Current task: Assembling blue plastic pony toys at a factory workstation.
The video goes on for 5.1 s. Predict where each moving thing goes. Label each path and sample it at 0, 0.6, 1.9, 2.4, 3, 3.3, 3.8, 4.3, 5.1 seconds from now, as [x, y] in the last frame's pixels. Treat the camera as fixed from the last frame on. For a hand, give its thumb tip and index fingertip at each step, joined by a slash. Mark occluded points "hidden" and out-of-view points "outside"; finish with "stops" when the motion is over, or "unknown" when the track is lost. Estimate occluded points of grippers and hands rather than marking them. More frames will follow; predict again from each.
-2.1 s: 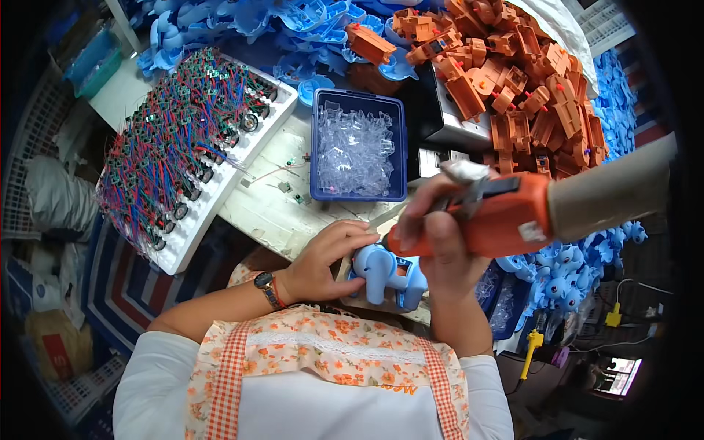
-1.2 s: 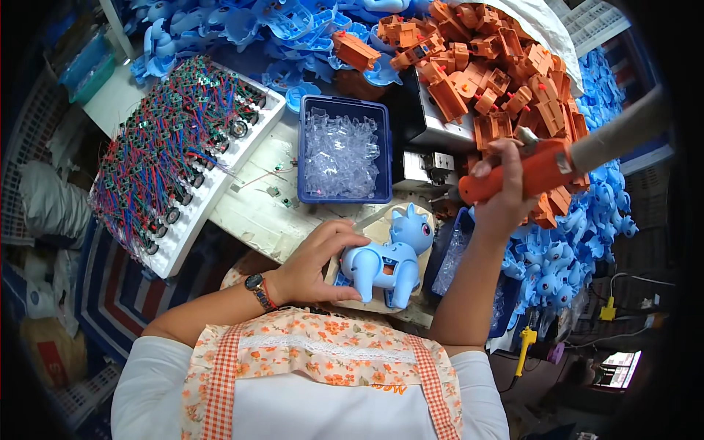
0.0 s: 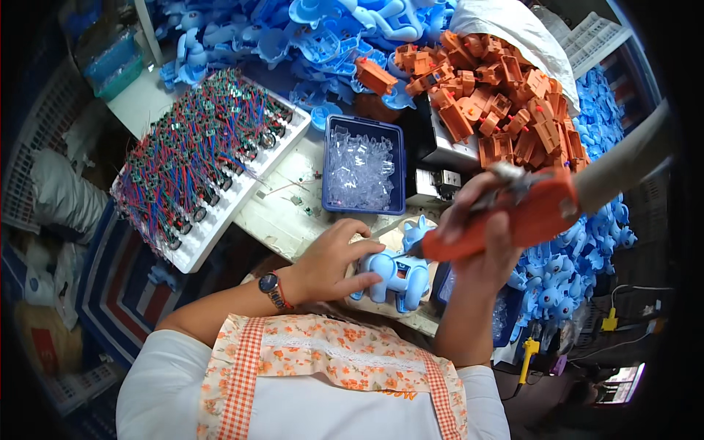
orange electric screwdriver: [504, 218] [516, 175] stops
left hand: [377, 286]/[381, 246] [357, 165]/[357, 160] [387, 238]/[393, 229] [367, 238]/[377, 231] [385, 263]/[389, 257] [388, 266]/[392, 258] [385, 267]/[394, 258] [380, 265]/[391, 258] [385, 270]/[397, 260]
right hand: [499, 219]/[496, 168] [499, 260]/[514, 240] [460, 281]/[460, 272] [461, 272]/[464, 260] [442, 273]/[446, 266] [412, 273]/[416, 266] [407, 275]/[409, 264] [393, 274]/[398, 260] [399, 276]/[404, 266]

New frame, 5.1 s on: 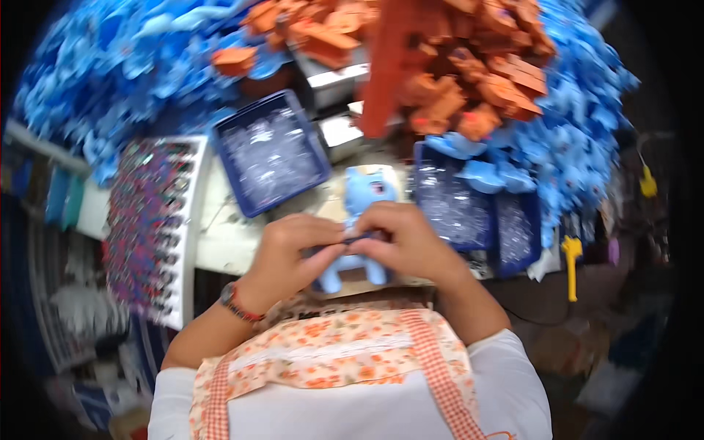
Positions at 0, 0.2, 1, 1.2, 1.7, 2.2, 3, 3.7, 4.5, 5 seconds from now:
assembled blue pony toy: [361, 231] [356, 230] [355, 229] [358, 229] [361, 222] [330, 190] [309, 202] [326, 263] [273, 283] [186, 368]
left hand: [336, 250]/[343, 234] [336, 248]/[343, 235] [335, 249]/[341, 236] [336, 259]/[342, 240] [344, 268]/[342, 230] [303, 226]/[299, 197] [298, 268]/[290, 206] [312, 278]/[294, 231] [286, 304]/[252, 258] [187, 389]/[170, 365]
right hand: [356, 249]/[357, 235] [355, 244]/[357, 233] [352, 248]/[356, 234] [356, 250]/[359, 240] [372, 240]/[365, 229] [369, 232]/[379, 208] [313, 263]/[332, 206] [368, 328]/[358, 241] [278, 311]/[275, 280] [391, 220]/[396, 201]

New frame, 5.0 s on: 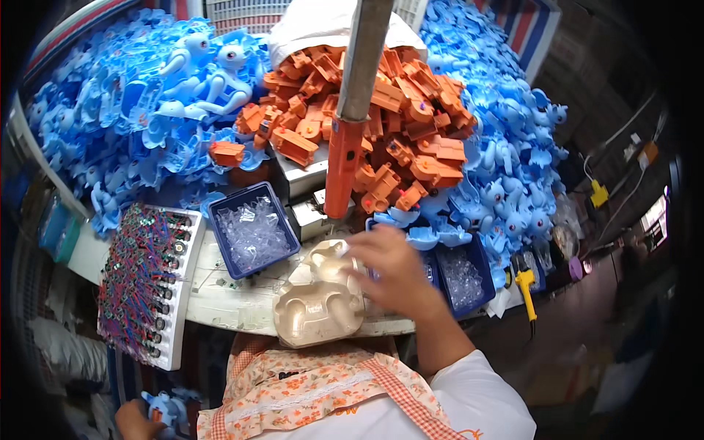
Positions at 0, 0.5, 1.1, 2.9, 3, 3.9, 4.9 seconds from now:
left hand: [166, 431]/[151, 407] [171, 263]/[170, 239] [179, 104]/[184, 96] [170, 206]/[151, 168] [167, 207]/[149, 168] [212, 83]/[207, 60] [253, 216]/[242, 185]
right hand: [351, 274]/[354, 259] [467, 257]/[474, 248] [443, 261]/[448, 256] [367, 301]/[370, 292] [367, 302]/[371, 293] [381, 294]/[384, 286] [343, 261]/[347, 220]

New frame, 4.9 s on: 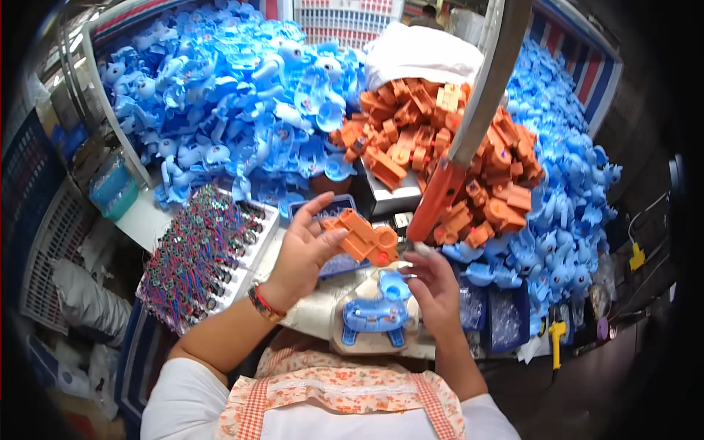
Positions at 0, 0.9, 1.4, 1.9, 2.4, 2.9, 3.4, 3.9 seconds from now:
orange gearbox: [363, 238] [380, 314] [386, 307] [388, 316] [380, 285] [390, 298] [383, 307] [386, 305]
left hand: [340, 229]/[330, 198] [355, 318]/[365, 305] [355, 317]/[361, 294] [362, 326]/[372, 305] [369, 296]/[367, 288] [370, 305]/[373, 296] [369, 314]/[365, 301] [366, 320]/[368, 294]
right hand: [408, 284]/[419, 248] [403, 325]/[395, 319] [391, 312]/[396, 310] [398, 333]/[404, 309] [419, 296]/[425, 279] [393, 309]/[421, 269] [437, 340]/[444, 332] [521, 347]/[532, 341]

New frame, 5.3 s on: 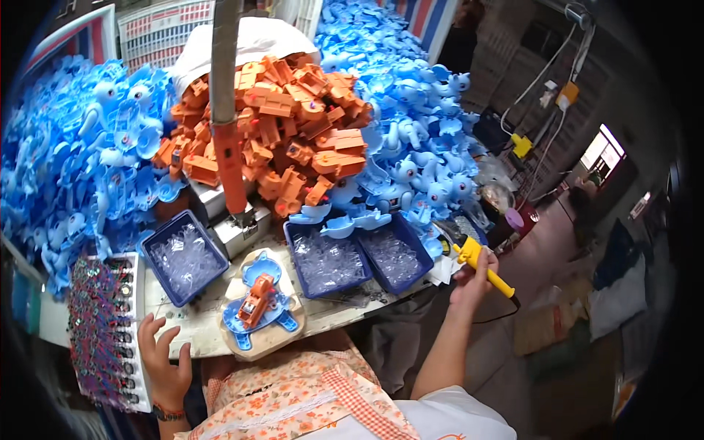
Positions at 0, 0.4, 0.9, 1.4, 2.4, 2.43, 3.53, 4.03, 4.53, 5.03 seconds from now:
yellow soldering gun: [476, 260] [510, 247] [463, 230] [458, 219] [331, 210] [312, 207] [308, 226] [326, 222] [331, 215] [326, 251]
wired circuit board with speaker: hidden hidden hidden [111, 301] [196, 279] [204, 282] [266, 287] [273, 288] [279, 290] [264, 296]
left hand: [183, 349]/[175, 334] [112, 326]/[101, 314] [111, 322]/[110, 311] [113, 304]/[111, 296] [194, 296]/[185, 285] [202, 299]/[194, 288] [249, 302]/[251, 296] [258, 300]/[262, 290] [272, 305]/[278, 298] [250, 296]/[254, 286]
right hand: [491, 250]/[485, 249] [522, 248]/[518, 235] [488, 218]/[490, 224] [478, 213]/[483, 207] [311, 265]/[318, 237] [295, 271]/[301, 238] [283, 271]/[295, 233] [300, 253]/[313, 219] [293, 270]/[320, 227] [296, 303]/[315, 261]

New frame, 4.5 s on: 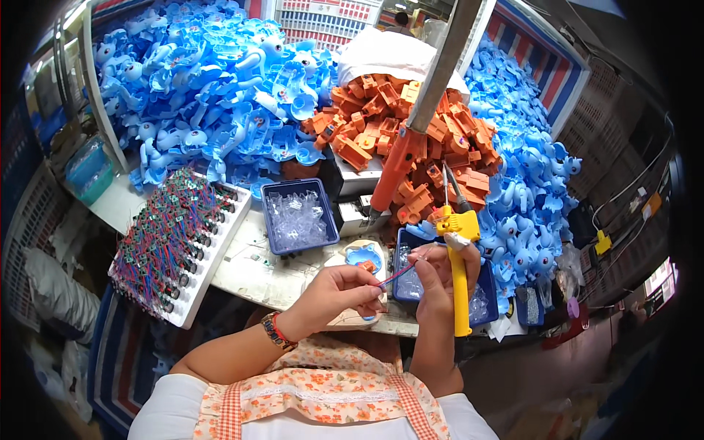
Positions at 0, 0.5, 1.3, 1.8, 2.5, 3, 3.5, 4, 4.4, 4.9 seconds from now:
yellow soldering gun: [459, 235] [447, 261] [456, 243] [470, 249] [420, 266] [422, 228] [392, 223] [397, 227] [395, 239] [402, 249]
wired circuit board with speaker: [391, 278] [380, 276] [385, 278] [385, 279] [355, 284] [345, 282] [352, 291] [342, 283] [335, 285] [330, 282]
left hand: [374, 289]/[380, 286] [365, 272]/[371, 266] [359, 281]/[378, 276] [367, 282]/[376, 274] [340, 284]/[345, 286] [328, 294]/[321, 284] [334, 279]/[376, 313] [331, 284]/[348, 272] [338, 298]/[347, 269] [343, 293]/[347, 263]
right hand: [413, 266]/[451, 240] [409, 291]/[439, 263] [428, 259]/[453, 235] [443, 268]/[467, 243] [376, 304]/[409, 276] [388, 275]/[411, 241] [378, 275]/[381, 245] [380, 274]/[381, 250] [375, 282]/[382, 260] [369, 290]/[382, 266]

